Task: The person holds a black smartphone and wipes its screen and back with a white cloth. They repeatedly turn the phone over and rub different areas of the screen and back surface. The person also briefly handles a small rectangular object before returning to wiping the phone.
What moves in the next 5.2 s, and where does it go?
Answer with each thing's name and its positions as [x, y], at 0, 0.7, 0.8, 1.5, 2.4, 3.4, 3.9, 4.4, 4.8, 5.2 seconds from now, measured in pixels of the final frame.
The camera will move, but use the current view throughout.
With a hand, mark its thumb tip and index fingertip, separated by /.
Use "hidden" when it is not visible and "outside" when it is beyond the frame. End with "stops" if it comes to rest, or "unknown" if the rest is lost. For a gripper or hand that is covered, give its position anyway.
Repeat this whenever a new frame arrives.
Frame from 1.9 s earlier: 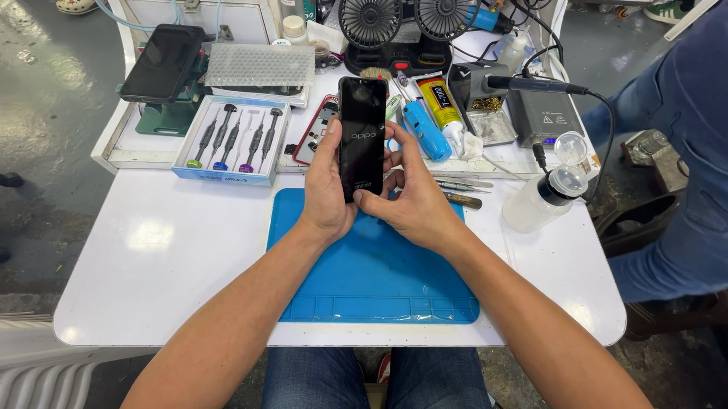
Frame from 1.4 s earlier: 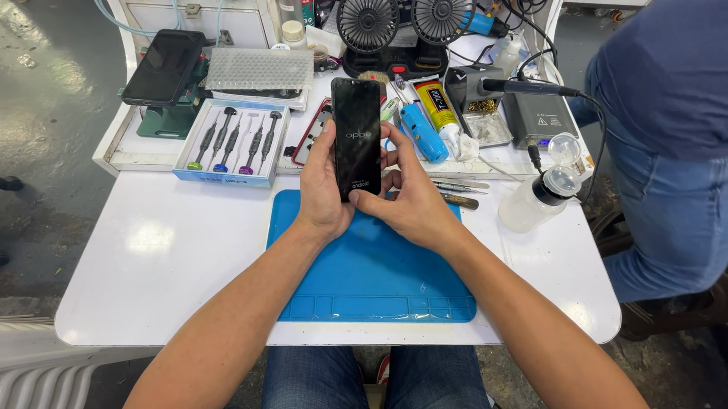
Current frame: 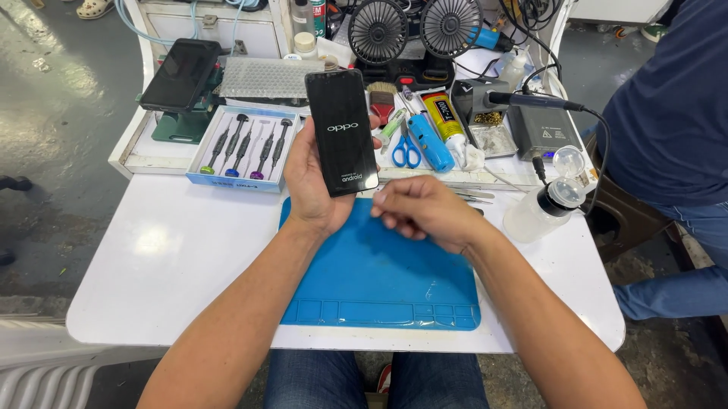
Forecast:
black Oppo smartphone: [342, 132] [341, 132] [347, 134] [356, 136] [369, 144] stops
left hand: [310, 118]/[353, 102] [310, 129]/[344, 104] [317, 132]/[348, 104] [327, 121]/[369, 107] [340, 120]/[389, 126] [350, 115]/[392, 128] [353, 117]/[390, 132] [350, 114]/[389, 131] stops
right hand: [376, 199]/[375, 213] [367, 190]/[368, 199] [368, 190]/[369, 199] [440, 144]/[435, 143] [401, 170]/[389, 157] [407, 168]/[396, 164] stops

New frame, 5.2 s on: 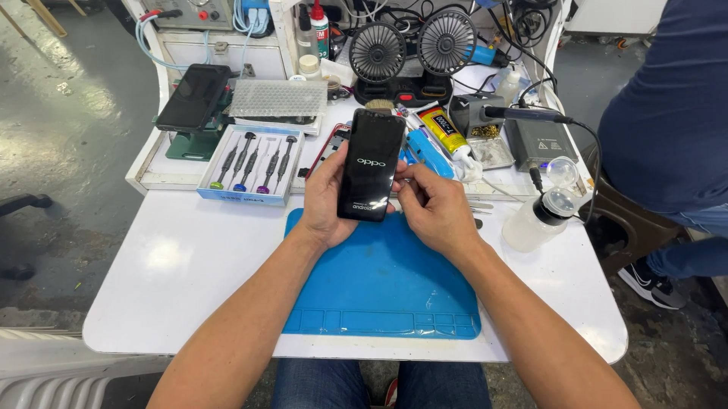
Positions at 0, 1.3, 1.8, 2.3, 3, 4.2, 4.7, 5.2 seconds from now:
black Oppo smartphone: [371, 165] [341, 147] [336, 149] [357, 161] [380, 159] [397, 152] [380, 159] [374, 160]
left hand: [349, 138]/[386, 154] [310, 131]/[357, 121] [307, 132]/[352, 122] [329, 137]/[374, 138] [351, 148]/[378, 145] [289, 105]/[285, 81] [350, 143]/[408, 158] [341, 143]/[393, 148]
right hand: [404, 186]/[395, 186] [352, 236]/[352, 234] [374, 216]/[366, 217] [390, 197]/[381, 194] [391, 186]/[383, 184] [406, 177]/[397, 174] [393, 184]/[382, 181] [409, 167]/[409, 193]

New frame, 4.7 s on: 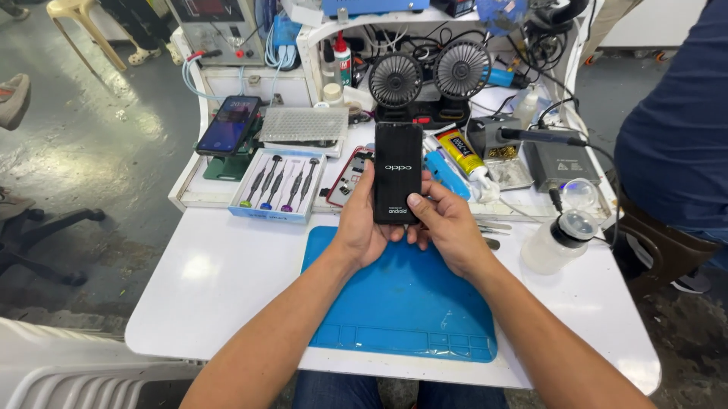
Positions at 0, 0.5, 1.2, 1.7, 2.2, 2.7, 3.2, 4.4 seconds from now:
left hand: [369, 158]/[425, 171] [361, 158]/[411, 162] [366, 164]/[410, 173] [361, 158]/[407, 163] [362, 159]/[404, 166] [364, 159]/[407, 169] [365, 162]/[399, 161] [362, 158]/[398, 156]
right hand: [411, 196]/[400, 194] [425, 181]/[426, 205] [425, 182]/[427, 192] [425, 185]/[430, 183] [419, 187]/[418, 179] [423, 190]/[419, 184] [406, 213]/[410, 174] [394, 212]/[396, 173]

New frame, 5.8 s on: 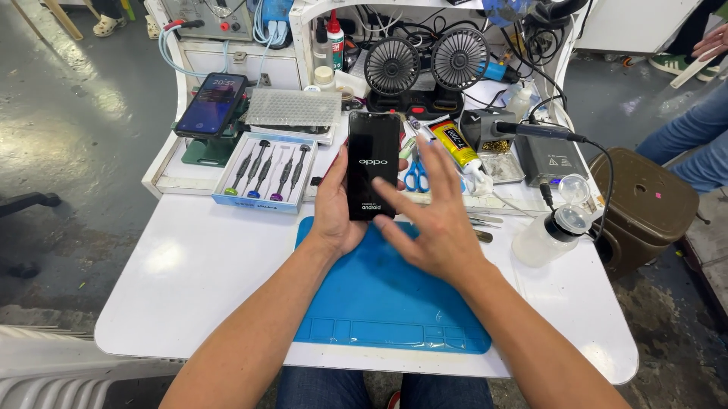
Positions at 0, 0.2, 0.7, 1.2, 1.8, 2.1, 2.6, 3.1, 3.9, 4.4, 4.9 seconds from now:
black Oppo smartphone: [373, 166] [374, 166] [367, 163] [364, 161] [356, 157] [362, 161] [361, 161] [372, 163] [357, 158] [349, 151] [353, 152]
small white cloth: [480, 184] [480, 184] [480, 184] [480, 184] [480, 184] [480, 184] [480, 184] [480, 184] [473, 174] [472, 182] [443, 178]
left hand: [344, 142]/[389, 144] [344, 145]/[389, 147] [339, 146]/[377, 138] [334, 142]/[379, 143] [325, 139]/[370, 138] [333, 142]/[376, 141] [332, 142]/[376, 141] [343, 147]/[376, 141] [327, 139]/[370, 137] [318, 133]/[363, 132] [323, 135]/[366, 131]
right hand: [377, 217]/[371, 185] [381, 217]/[378, 182] [385, 213]/[381, 182] [383, 214]/[377, 187] [367, 235]/[357, 213] [379, 222]/[370, 201] [349, 245]/[345, 212] [349, 242]/[347, 202] [491, 181]/[480, 171] [479, 187]/[481, 181] [456, 169]/[457, 157]

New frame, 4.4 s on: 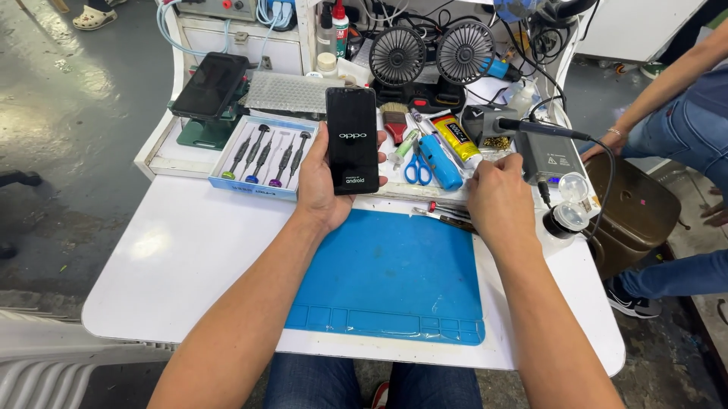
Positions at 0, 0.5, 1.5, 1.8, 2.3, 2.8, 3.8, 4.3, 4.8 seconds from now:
black Oppo smartphone: [353, 140] [357, 141] [360, 142] [369, 148] [383, 156] [376, 151] [389, 158] [391, 160] [379, 153]
small white cloth: [473, 178] [446, 172] [428, 198] [388, 211] [376, 211] [387, 204] [402, 185] [400, 190] [398, 206]
left hand: [323, 120]/[368, 121] [328, 122]/[371, 121] [332, 123]/[376, 124] [338, 130]/[381, 128] [352, 138]/[399, 138] [348, 138]/[393, 135] [362, 137]/[405, 140] [364, 138]/[409, 143] [350, 132]/[393, 132]
right hand: [479, 184]/[482, 177] [459, 163]/[461, 152] [422, 180]/[429, 191] [387, 200]/[390, 183] [372, 205]/[372, 198] [386, 198]/[388, 195] [405, 179]/[405, 175] [401, 180]/[402, 178] [397, 199]/[396, 197]

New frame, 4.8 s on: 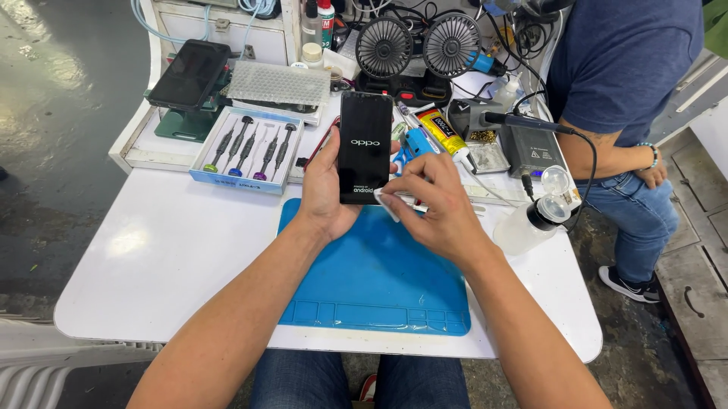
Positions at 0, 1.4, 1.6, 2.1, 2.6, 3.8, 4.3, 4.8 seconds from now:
black Oppo smartphone: [365, 148] [401, 189] [393, 181] [406, 192] [401, 177] [388, 168] [395, 173] [399, 180]
small white cloth: [386, 202] [436, 161] [403, 180] [438, 161] [378, 201] [446, 171] [417, 190] [427, 178]
left hand: [335, 126]/[380, 127] [396, 156]/[419, 175] [384, 151]/[407, 163] [401, 160]/[423, 176] [353, 133]/[403, 158] [373, 134]/[409, 156] [381, 146]/[405, 159] [393, 148]/[412, 167]
right hand: [384, 195]/[383, 193] [441, 151]/[442, 154] [404, 173]/[410, 174] [441, 150]/[442, 153] [379, 192]/[386, 194] [455, 147]/[457, 145] [420, 173]/[428, 172] [437, 163]/[441, 163]

